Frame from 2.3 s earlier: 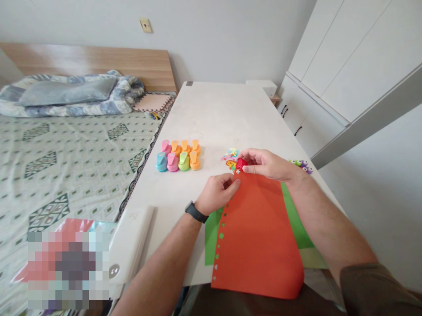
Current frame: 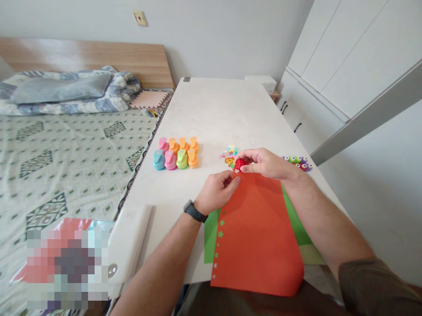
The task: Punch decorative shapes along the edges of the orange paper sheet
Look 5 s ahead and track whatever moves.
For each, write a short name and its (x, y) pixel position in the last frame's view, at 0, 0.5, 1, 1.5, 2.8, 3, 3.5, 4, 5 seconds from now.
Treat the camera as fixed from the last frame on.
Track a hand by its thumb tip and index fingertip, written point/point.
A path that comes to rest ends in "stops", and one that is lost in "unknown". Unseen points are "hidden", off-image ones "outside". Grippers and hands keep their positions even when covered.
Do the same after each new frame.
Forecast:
left hand: (240, 179)/(234, 188) (238, 177)/(234, 187) (238, 175)/(232, 187) (238, 176)/(233, 187) (238, 176)/(232, 187) (238, 176)/(232, 187) (238, 176)/(234, 187) (241, 174)/(237, 178) (240, 174)/(239, 175)
right hand: (240, 171)/(237, 167) (239, 173)/(236, 169) (238, 170)/(229, 164) (237, 170)/(232, 167) (238, 172)/(236, 168) (238, 172)/(236, 168) (238, 173)/(236, 170) (238, 173)/(237, 171) (237, 174)/(232, 172)

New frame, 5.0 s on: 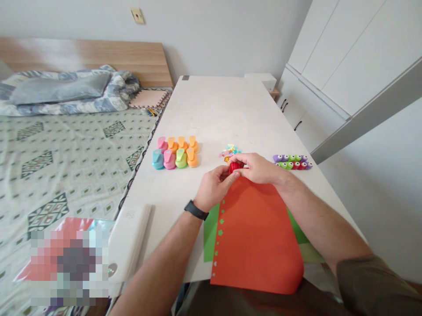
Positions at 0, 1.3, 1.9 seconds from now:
small red craft punch: (235, 168) (242, 153) (243, 152)
right hand: (236, 173)/(231, 171) (240, 148)/(238, 154) (244, 144)/(241, 153)

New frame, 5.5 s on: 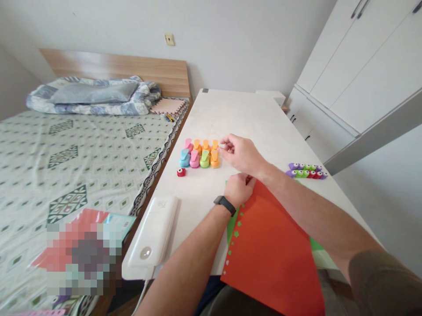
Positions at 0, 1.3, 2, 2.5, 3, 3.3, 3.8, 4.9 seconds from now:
orange paper sheet: (272, 248) (275, 235) (275, 231) stops
small purple craft punch: (293, 166) (277, 159) (265, 164) (265, 164) (265, 164) (266, 164) (264, 164) (263, 167)
right hand: (219, 150)/(221, 145) (279, 160)/(279, 158) (266, 171)/(259, 163) (267, 172)/(262, 163) (267, 172)/(262, 163) (266, 171)/(263, 162) (265, 172)/(263, 162) (264, 174)/(258, 167)

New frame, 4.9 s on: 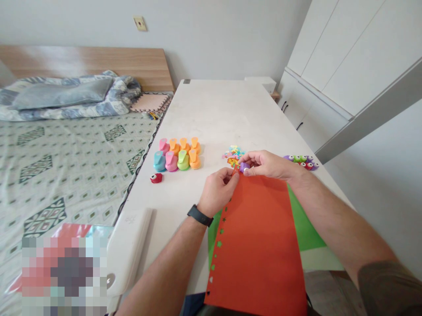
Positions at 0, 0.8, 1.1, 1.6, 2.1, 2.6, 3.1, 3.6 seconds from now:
small purple craft punch: (244, 167) (245, 167) (244, 168) (245, 168) (243, 172) (243, 173) (243, 164) (245, 157)
left hand: (240, 174)/(238, 180) (241, 174)/(239, 181) (241, 175)/(239, 181) (241, 173)/(240, 180) (249, 180)/(239, 184) (248, 180)/(239, 184) (241, 179)/(234, 187) (240, 179)/(233, 188)
right hand: (244, 175)/(239, 167) (244, 177)/(240, 169) (244, 177)/(240, 170) (243, 178)/(241, 172) (246, 180)/(238, 175) (244, 182)/(238, 175) (242, 170)/(240, 167) (245, 151)/(243, 161)

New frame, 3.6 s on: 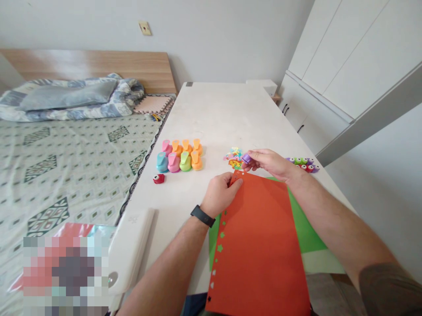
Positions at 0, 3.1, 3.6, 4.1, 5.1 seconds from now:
orange paper sheet: (259, 241) hidden hidden (253, 255) (256, 249)
small purple craft punch: (246, 159) hidden hidden (169, 176) (169, 176)
right hand: (246, 153)/(244, 163) (152, 181)/(159, 176) (152, 183)/(158, 175) (194, 164)/(198, 155) (290, 157)/(291, 156)

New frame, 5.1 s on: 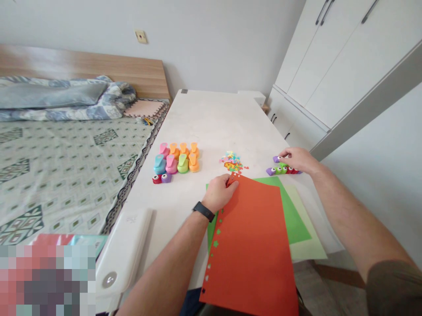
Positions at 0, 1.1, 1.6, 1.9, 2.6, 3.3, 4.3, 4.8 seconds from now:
small purple craft punch: (278, 159) (246, 173) (244, 174) (244, 173) (246, 174) (246, 174) (244, 176) (245, 177)
left hand: (237, 182)/(230, 189) (238, 180)/(231, 188) (238, 180)/(233, 188) (238, 180)/(232, 188) (239, 180)/(233, 188) (239, 180)/(232, 188) (247, 183)/(238, 186) (246, 185)/(235, 188)
right hand: (279, 160)/(280, 159) (247, 178)/(244, 169) (245, 182)/(240, 172) (245, 179)/(240, 171) (245, 180)/(240, 173) (244, 181)/(241, 175) (243, 183)/(240, 179) (242, 184)/(239, 178)

